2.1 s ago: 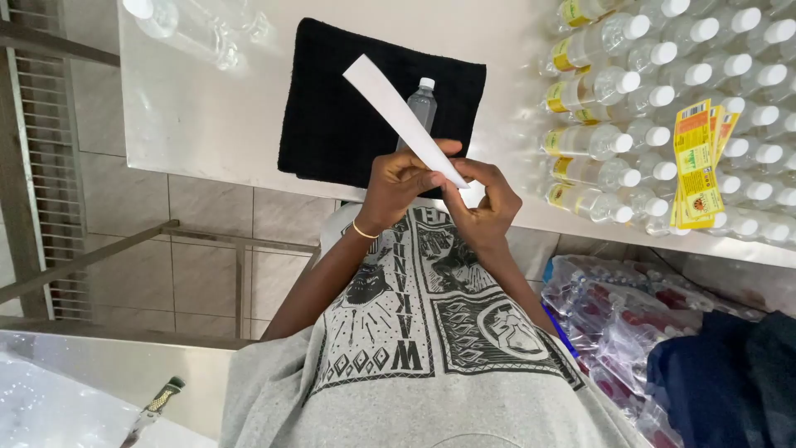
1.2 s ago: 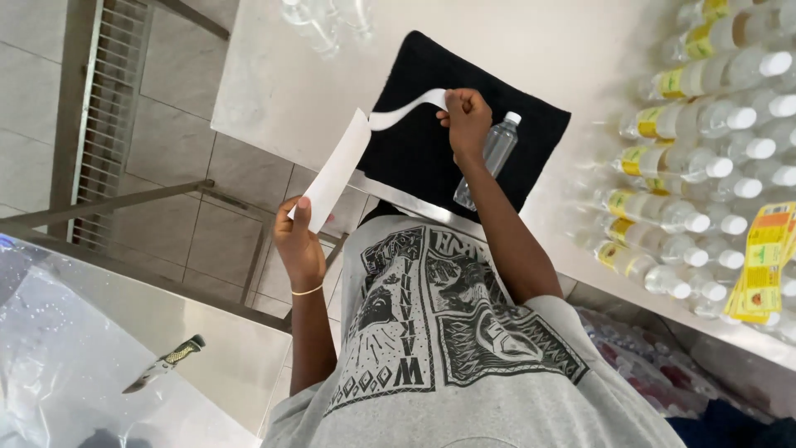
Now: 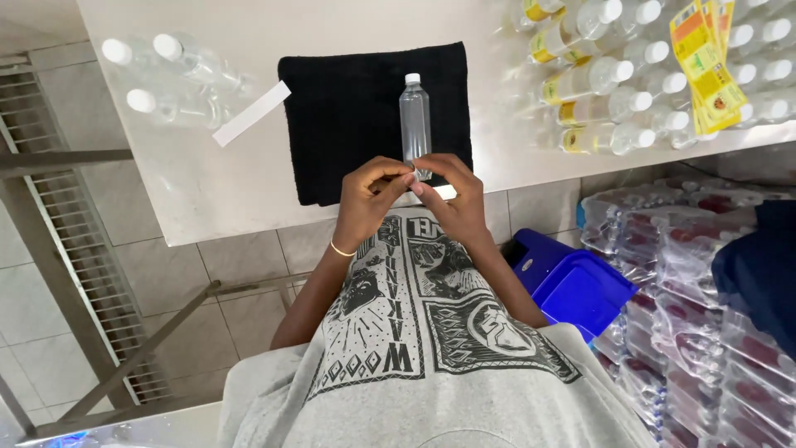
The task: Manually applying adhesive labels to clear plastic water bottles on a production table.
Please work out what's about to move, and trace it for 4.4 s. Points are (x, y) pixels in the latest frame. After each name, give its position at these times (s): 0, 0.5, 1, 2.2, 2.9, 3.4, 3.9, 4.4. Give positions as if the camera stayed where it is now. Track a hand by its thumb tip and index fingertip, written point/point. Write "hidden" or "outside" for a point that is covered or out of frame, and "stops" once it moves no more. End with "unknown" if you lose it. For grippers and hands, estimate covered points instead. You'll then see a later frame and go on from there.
narrow yellow adhesive label: (414, 178) (415, 168) (382, 180) (420, 152) (417, 155) stops
thin white backing paper strip: hidden (479, 124) (486, 140) (512, 136) stops
left hand: (409, 174)/(413, 167) (376, 189)/(375, 184) (384, 196)/(380, 189) (386, 157)/(369, 137) (384, 159)/(372, 153) stops
right hand: (414, 182)/(415, 162) (518, 113)/(517, 113) (512, 145)/(531, 128) (455, 143)/(464, 132) (450, 144)/(457, 140) (451, 146)/(457, 142) (448, 146)/(455, 143) (424, 107)/(419, 110)

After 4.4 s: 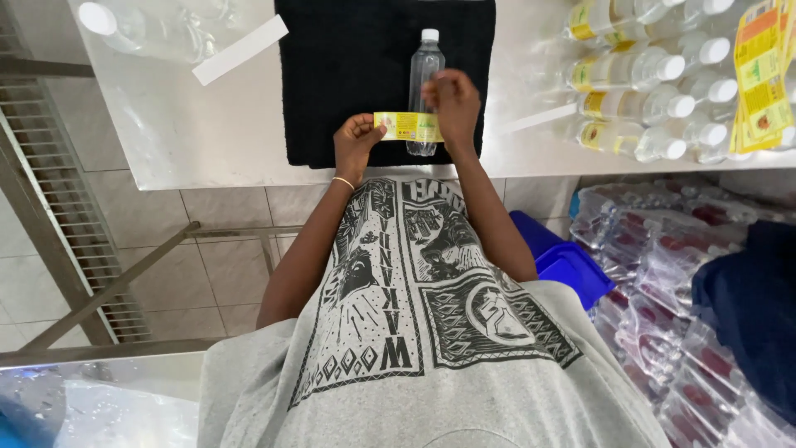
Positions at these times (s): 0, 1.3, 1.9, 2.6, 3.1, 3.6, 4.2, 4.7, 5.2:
clear plastic bottle with white cap: (424, 95) (401, 112) (418, 134) (481, 76) outside outside hidden hidden hidden
narrow yellow adhesive label: (418, 127) (413, 168) (444, 158) hidden hidden hidden hidden hidden hidden
white backing paper strip: (240, 50) (240, 50) (240, 50) (240, 50) (240, 50) (240, 50) (240, 50) (252, 43) (261, 33)
left hand: (385, 129)/(377, 120) (443, 132)/(392, 61) (451, 134)/(424, 92) (503, 91)/(492, 35) outside outside (254, 85)/(244, 68) (260, 45)/(254, 38) (259, 47)/(254, 45)
right hand: (441, 76)/(435, 78) (397, 137)/(425, 67) (411, 161)/(439, 117) (457, 91)/(489, 59) (462, 34)/(470, 10) (473, 65)/(468, 66) (441, 96)/(431, 82) (492, 168)/(475, 134) (522, 197)/(501, 164)

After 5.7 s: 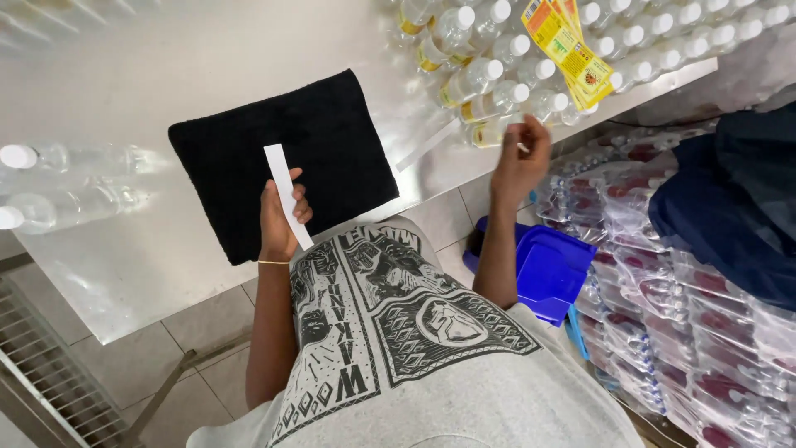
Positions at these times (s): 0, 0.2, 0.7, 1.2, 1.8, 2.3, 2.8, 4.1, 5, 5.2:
white backing paper strip: (286, 195) (292, 194) (310, 197) (292, 195) (175, 236) (176, 249) stops
thin white backing paper strip: (427, 146) (427, 146) (432, 155) (298, 174) (177, 242) (136, 234) stops
clear plastic bottle with white cap: (68, 208) (68, 208) (68, 208) (68, 208) (68, 208) (68, 208) (110, 221) (187, 182) (334, 129) (351, 123)
wide yellow adhesive label: hidden hidden hidden hidden hidden hidden (551, 47) (411, 132) (447, 145) (434, 146)
left hand: (274, 183)/(299, 170) (286, 186)/(307, 165) (320, 191)/(323, 175) (307, 195)/(294, 181) (191, 234)/(149, 236) (109, 187)/(47, 206) (161, 216)/(94, 230) (221, 185)/(174, 191) (344, 147)/(332, 108) (356, 147)/(347, 105)
right hand: (512, 126)/(527, 118) (559, 130)/(576, 123) (425, 161)/(426, 142) (323, 177)/(316, 167) (559, 66)/(572, 35) (595, 36)/(590, 54) (595, 51)/(599, 52) (427, 147)/(430, 153) (459, 162)/(456, 170) (448, 164)/(447, 172)

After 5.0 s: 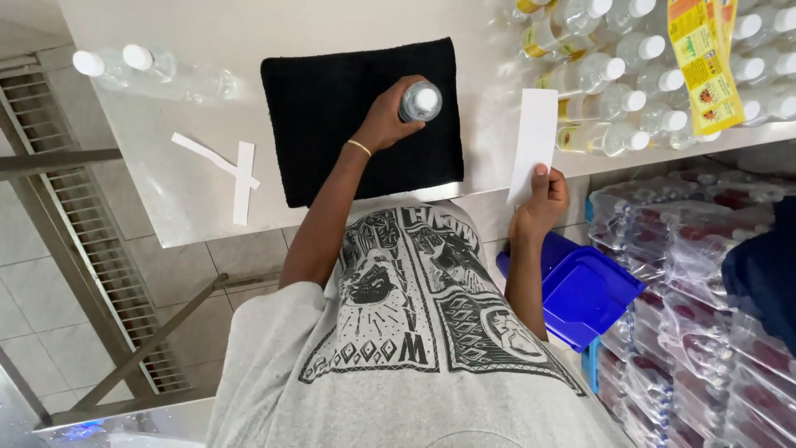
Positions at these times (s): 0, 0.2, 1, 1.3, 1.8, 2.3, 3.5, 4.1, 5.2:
clear plastic bottle with white cap: (419, 103) (438, 101) (431, 154) (372, 92) (437, 81) (405, 134) (387, 147) (390, 122) (383, 121)
wide yellow adhesive label: (535, 147) (521, 145) (543, 153) (540, 148) (541, 147) (519, 143) (535, 155) (527, 143) (373, 111)
left hand: (424, 124)/(424, 81) (435, 126)/(439, 81) (443, 158)/(440, 143) (399, 94)/(369, 84) (449, 101)/(429, 71) (406, 137)/(357, 121) (388, 136)/(399, 153) (402, 147)/(372, 125) (403, 151)/(402, 153)
right hand: (543, 168)/(536, 176) (530, 167)/(525, 175) (554, 172)/(545, 178) (551, 168)/(543, 176) (552, 166)/(545, 173) (533, 162)/(527, 169) (546, 172)/(537, 178) (538, 161)/(530, 168) (410, 163)/(433, 127)

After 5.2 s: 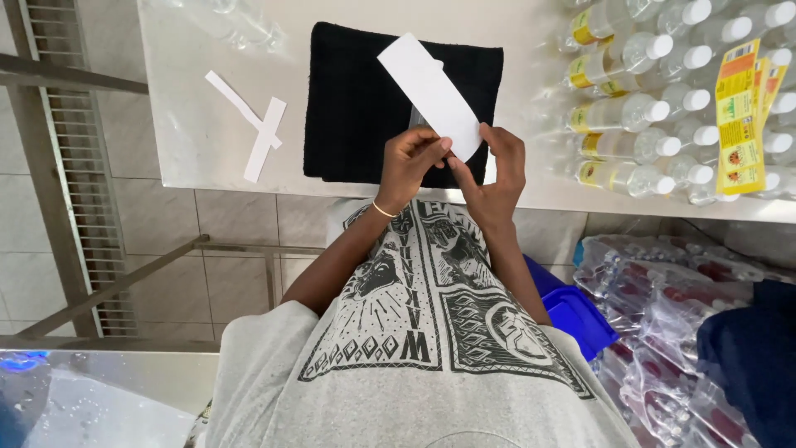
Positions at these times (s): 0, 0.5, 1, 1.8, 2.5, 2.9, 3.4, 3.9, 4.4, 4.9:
wide yellow adhesive label: (430, 95) (431, 96) (426, 100) (374, 168) (266, 126) (376, 84) (424, 132) (391, 131) (401, 156) (411, 120)
white backing paper strip: hidden hidden hidden (457, 123) (249, 85) stops
left hand: (448, 141)/(445, 144) (457, 147)/(456, 146) (450, 151)/(440, 155) (347, 186)/(345, 185) (264, 160)/(273, 151) (349, 119)/(343, 98) (384, 139)/(393, 131) (227, 118)/(230, 116) (384, 137)/(391, 125) (397, 124)/(399, 121)
right hand: (453, 154)/(487, 124) (452, 160)/(466, 136) (452, 162)/(456, 148) (492, 109)/(491, 111) (293, 106)/(300, 96) (372, 139)/(372, 139) (400, 153)/(402, 154) (402, 168)/(402, 167) (406, 172)/(404, 166) (447, 143)/(451, 121)

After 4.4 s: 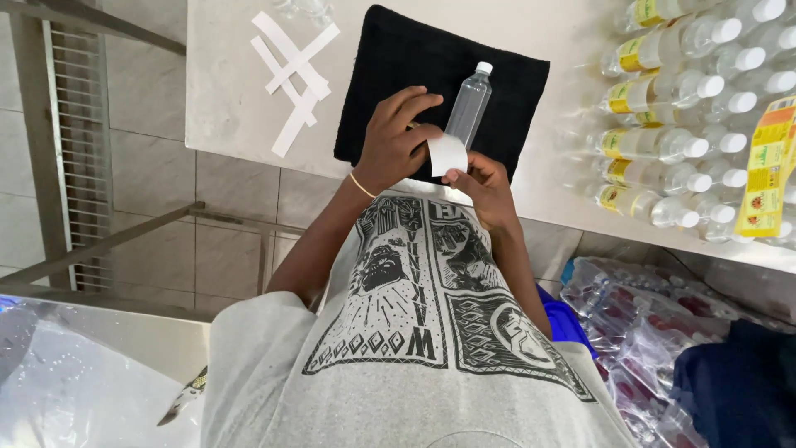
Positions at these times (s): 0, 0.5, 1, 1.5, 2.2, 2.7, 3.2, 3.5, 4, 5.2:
clear plastic bottle with white cap: (465, 115) (465, 115) (465, 115) (465, 115) (465, 115) (465, 115) (465, 115) (465, 115) (465, 115) (486, 110)
wide yellow adhesive label: (448, 154) (461, 120) (460, 141) (458, 144) (458, 146) (458, 146) (457, 147) (457, 148) (452, 148) (447, 119)
left hand: (433, 133)/(445, 123) (451, 122)/(450, 120) (440, 139)/(435, 141) (435, 144)/(431, 147) (435, 146)/(431, 147) (434, 147)/(430, 148) (434, 146)/(429, 150) (435, 146)/(429, 150) (434, 146)/(427, 150) (467, 168)/(456, 128)
right hand: (450, 171)/(448, 165) (492, 148)/(495, 127) (491, 153)/(488, 150) (488, 150)/(487, 156) (487, 150)/(490, 160) (486, 151)/(489, 161) (486, 150)/(489, 161) (485, 152)/(485, 159) (500, 158)/(509, 159) (486, 97)/(495, 96)

